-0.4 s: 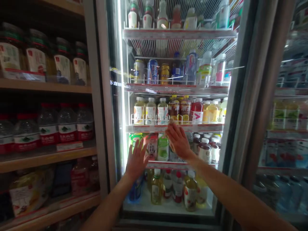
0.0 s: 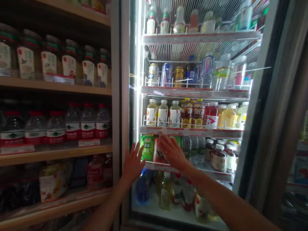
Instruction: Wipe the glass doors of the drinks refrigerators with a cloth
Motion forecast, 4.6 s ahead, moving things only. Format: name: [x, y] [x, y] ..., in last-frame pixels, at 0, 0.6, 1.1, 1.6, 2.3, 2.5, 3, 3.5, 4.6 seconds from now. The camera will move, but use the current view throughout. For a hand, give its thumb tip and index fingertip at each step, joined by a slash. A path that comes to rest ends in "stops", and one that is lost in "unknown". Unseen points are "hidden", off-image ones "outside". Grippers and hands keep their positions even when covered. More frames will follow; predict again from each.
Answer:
small pale wiping cloth: [163, 139] [134, 138] [160, 130] [187, 153] [239, 154] [256, 136] [237, 112] [212, 117] [214, 96]
left hand: [143, 158]/[143, 147] [123, 160]/[123, 147] [133, 155]/[132, 143] [161, 152]/[162, 140] [174, 145]/[176, 133] [172, 140]/[173, 128] [165, 128]/[163, 115] unknown
right hand: [165, 154]/[158, 147] [137, 152]/[131, 148] [161, 150]/[153, 144] [189, 158]/[182, 151] [230, 156]/[233, 146] [239, 149]/[246, 139] [224, 128]/[229, 117] [217, 126]/[215, 115] [217, 109]/[214, 97]

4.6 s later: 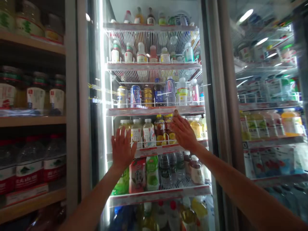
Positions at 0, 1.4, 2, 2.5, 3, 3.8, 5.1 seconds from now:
small pale wiping cloth: [176, 116] [102, 109] [135, 80] [211, 81] [171, 81] [106, 78] [95, 89]
left hand: [135, 141]/[131, 129] [84, 134]/[79, 122] [103, 112]/[98, 100] [126, 106]/[121, 96] [182, 102]/[181, 91] [131, 89]/[127, 79] [118, 98]/[116, 89]
right hand: [181, 126]/[175, 117] [107, 122]/[98, 115] [136, 96]/[130, 88] [195, 86]/[195, 78] [190, 93]/[193, 80] [186, 102]/[186, 93] [186, 103]/[187, 93]

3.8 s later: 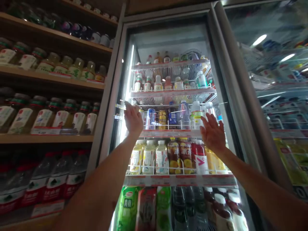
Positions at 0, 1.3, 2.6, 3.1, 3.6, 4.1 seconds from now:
small pale wiping cloth: [129, 106] [119, 114] [160, 121] [201, 152] [218, 140] [183, 156]
left hand: [148, 113]/[146, 105] [137, 121]/[136, 113] [164, 140]/[168, 129] [192, 157]/[200, 152] [220, 164]/[227, 159] [176, 171]/[184, 166]
right hand: [202, 127]/[201, 117] [202, 128]/[202, 118] [214, 146]/[214, 133] [230, 150]/[229, 135] [253, 161]/[252, 144] [218, 159]/[216, 143]

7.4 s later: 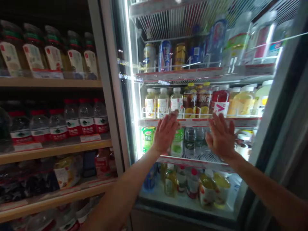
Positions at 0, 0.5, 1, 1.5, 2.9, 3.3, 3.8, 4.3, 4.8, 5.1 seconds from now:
small pale wiping cloth: [174, 116] [213, 124] [241, 118] [210, 125] [134, 123] [150, 112] [140, 101] [172, 100] [188, 99] [192, 97]
left hand: [174, 134]/[179, 124] [204, 128]/[216, 123] [233, 139]/[246, 133] [202, 144]/[214, 141] [146, 138]/[146, 128] [159, 127]/[159, 116] [159, 115]/[156, 102] [170, 116]/[173, 103] [182, 113]/[188, 101] [182, 109]/[188, 97]
right hand: [207, 132]/[210, 119] [234, 134]/[244, 119] [271, 146]/[287, 130] [251, 155]/[259, 140] [205, 149]/[204, 136] [210, 144]/[213, 130] [216, 135]/[219, 120] [216, 135]/[221, 121] [220, 131]/[227, 116] [221, 126]/[229, 110]

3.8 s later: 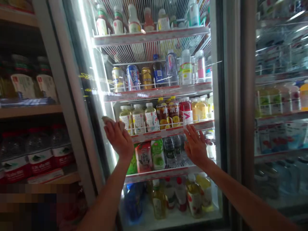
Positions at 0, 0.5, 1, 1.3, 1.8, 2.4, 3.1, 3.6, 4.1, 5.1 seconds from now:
small pale wiping cloth: [110, 123] [142, 117] [157, 114] [160, 113] [158, 110] [169, 110] [217, 112] [222, 119] [210, 124] [189, 151]
left hand: [133, 133]/[127, 121] [144, 132]/[144, 121] [154, 127]/[157, 116] [154, 124]/[156, 113] [165, 127]/[166, 114] [146, 142]/[136, 129] [147, 141]/[138, 130] [151, 145]/[140, 132] [154, 151]/[145, 139] [160, 168]/[153, 156]
right hand: [186, 142]/[184, 129] [186, 142]/[186, 130] [187, 139]/[187, 126] [187, 134]/[187, 120] [180, 134]/[178, 121] [170, 125]/[167, 116] [203, 125]/[208, 112] [207, 132]/[211, 120] [200, 139]/[201, 128] [193, 165]/[190, 156]

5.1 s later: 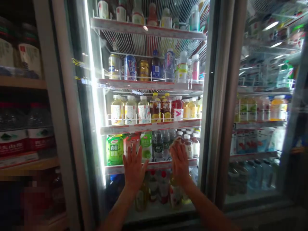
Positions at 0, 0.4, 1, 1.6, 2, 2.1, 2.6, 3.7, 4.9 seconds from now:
small pale wiping cloth: [176, 144] [191, 152] [162, 165] [128, 164] [100, 159] [99, 142] [119, 138] [156, 137] [206, 121]
left hand: [146, 159]/[141, 146] [146, 165]/[142, 153] [139, 175]/[138, 162] [109, 182]/[101, 169] [95, 182]/[87, 168] [93, 182]/[84, 167] [99, 177]/[88, 162] [144, 150]/[137, 135] [146, 139]/[136, 124]
right hand: [178, 158]/[176, 148] [183, 166]/[186, 156] [167, 179]/[163, 168] [137, 172]/[126, 167] [109, 170]/[99, 164] [105, 164]/[95, 157] [123, 161]/[113, 153] [162, 151]/[157, 143] [194, 129]/[200, 118]

